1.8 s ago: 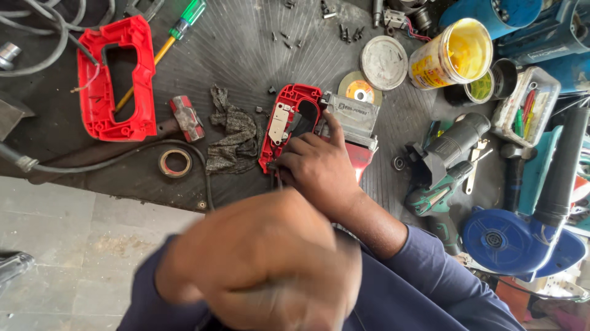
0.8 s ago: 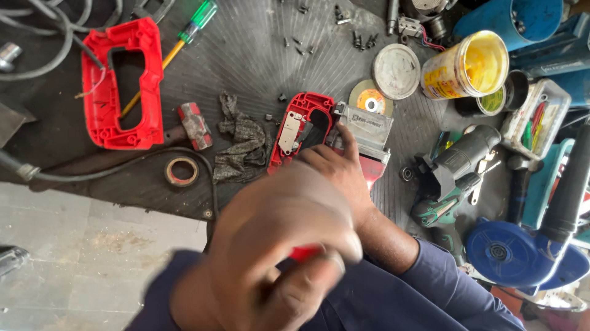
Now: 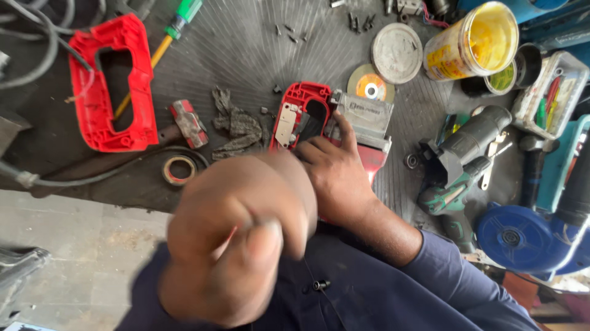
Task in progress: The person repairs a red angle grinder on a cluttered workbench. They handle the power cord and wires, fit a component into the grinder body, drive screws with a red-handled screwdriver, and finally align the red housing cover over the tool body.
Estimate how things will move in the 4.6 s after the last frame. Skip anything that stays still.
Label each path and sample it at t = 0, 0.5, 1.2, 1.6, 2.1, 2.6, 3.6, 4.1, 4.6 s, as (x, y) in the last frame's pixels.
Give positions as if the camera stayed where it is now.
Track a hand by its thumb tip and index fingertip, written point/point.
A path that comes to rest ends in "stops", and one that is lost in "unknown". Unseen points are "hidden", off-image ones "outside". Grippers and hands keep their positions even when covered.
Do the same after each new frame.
red-handled screwdriver: (230, 236) hidden hidden (285, 191) (288, 183) (292, 174) (286, 186) stops
red angle grinder body: (336, 133) (333, 136) (334, 148) stops
left hand: (270, 246)/(271, 251) (261, 274)/(262, 273) (313, 298)/(296, 291) (295, 316)/(279, 309) (283, 245)/(276, 262) (302, 226)/(300, 234) (279, 258)/(271, 257) unknown
right hand: (298, 179)/(293, 170) (297, 176)/(295, 169) (359, 157)/(383, 132) (357, 163)/(385, 136) (352, 164)/(354, 143) (351, 159)/(348, 149) (351, 154)/(353, 150) (351, 169)/(357, 162) (351, 168)/(360, 160)

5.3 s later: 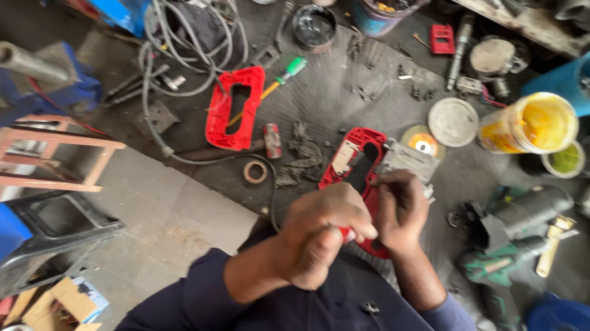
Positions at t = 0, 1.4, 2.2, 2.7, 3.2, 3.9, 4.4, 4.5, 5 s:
red-handled screwdriver: (345, 234) (290, 121) stops
grey power cord: (217, 160) (217, 160) (184, 185) (213, 187) (232, 209) (308, 218) (309, 209) (312, 208) (251, 213)
left hand: (328, 236)/(362, 229) (188, 126)/(205, 113) (150, 86)/(161, 92) (169, 131)/(188, 115) (208, 207)/(202, 200) (316, 232)/(308, 205) (312, 208)/(320, 212) (310, 207)/(319, 212) (313, 204)/(311, 198)
right hand: (388, 188)/(385, 180) (310, 245)/(331, 225) (197, 213)/(209, 208) (290, 253)/(292, 242) (333, 237)/(320, 224) (360, 208)/(369, 181) (368, 190)/(400, 144) (368, 190)/(398, 145) (365, 191)/(393, 144)

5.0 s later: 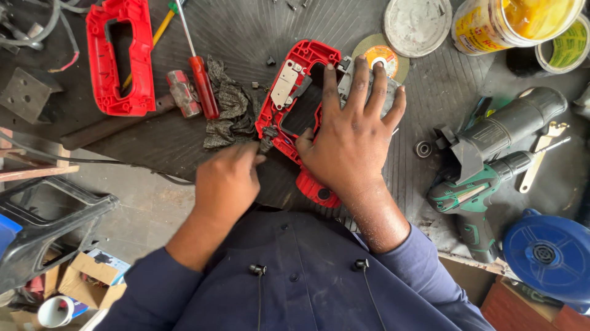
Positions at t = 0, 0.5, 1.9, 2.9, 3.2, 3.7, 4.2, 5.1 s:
red angle grinder body: (321, 120) (327, 117) (330, 114) (340, 106) (365, 114) stops
black tape roll: (215, 132) (215, 132) (215, 132) (215, 132) (215, 132) (215, 132) (224, 155) (206, 197)
grey power cord: (184, 181) (251, 149) (148, 197) outside hidden hidden hidden hidden
left hand: (257, 157)/(254, 151) (257, 142)/(260, 147) (249, 110)/(232, 107) (279, 199)/(281, 192) (153, 240)/(151, 247) (174, 222)/(178, 225) (206, 222)/(208, 224) (165, 222)/(175, 201)
right hand: (310, 132)/(335, 64) (313, 133)/(340, 67) (317, 113)/(356, 47) (305, 129)/(328, 77) (207, 245)/(196, 233) (176, 183)/(172, 167) (182, 188)/(183, 166) (156, 245)/(168, 241)

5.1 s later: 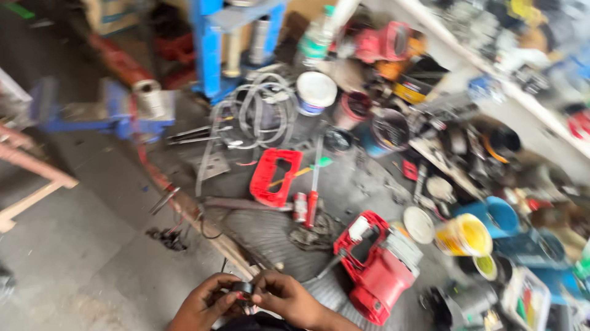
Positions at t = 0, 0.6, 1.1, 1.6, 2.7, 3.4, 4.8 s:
red angle grinder body: (380, 265) (380, 265) (380, 265) (368, 264) (360, 268) (360, 265) (376, 262)
black tape roll: (242, 291) (298, 248) (297, 246) stops
left hand: (239, 290)/(246, 278) (295, 259)/(308, 249) (345, 263)/(348, 241) (353, 265)/(359, 225) (365, 239)/(349, 225) (362, 237)/(345, 226) (357, 261)/(352, 239)
right hand: (253, 298)/(255, 301) (369, 307)/(376, 316) (395, 298)/(412, 294) (394, 253)/(417, 240) (388, 253)/(405, 236) (387, 255)/(401, 238) (372, 302)/(368, 279)

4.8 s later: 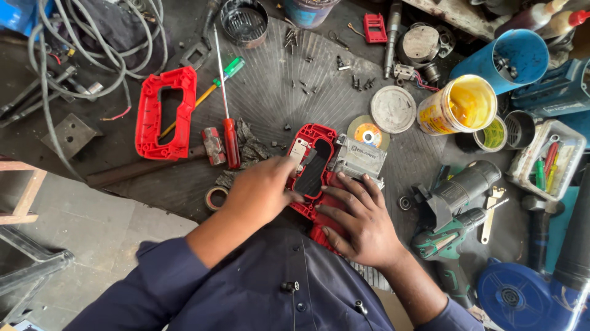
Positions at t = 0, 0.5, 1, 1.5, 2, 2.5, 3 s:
red handle housing cover: (166, 114) (166, 114) (166, 114) (166, 114) (164, 114) (171, 109) (280, 221)
left hand: (302, 191)/(289, 166) (278, 204)/(277, 184) (269, 192)/(266, 182) (259, 195)/(255, 187) (180, 163)/(160, 125) (175, 174)/(158, 143) (230, 169)/(254, 166)
right hand: (327, 233)/(320, 208) (292, 233)/(306, 202) (287, 227)/(307, 199) (285, 229)/(307, 199) (286, 231)/(309, 202) (288, 253)/(300, 226) (318, 256)/(316, 231)

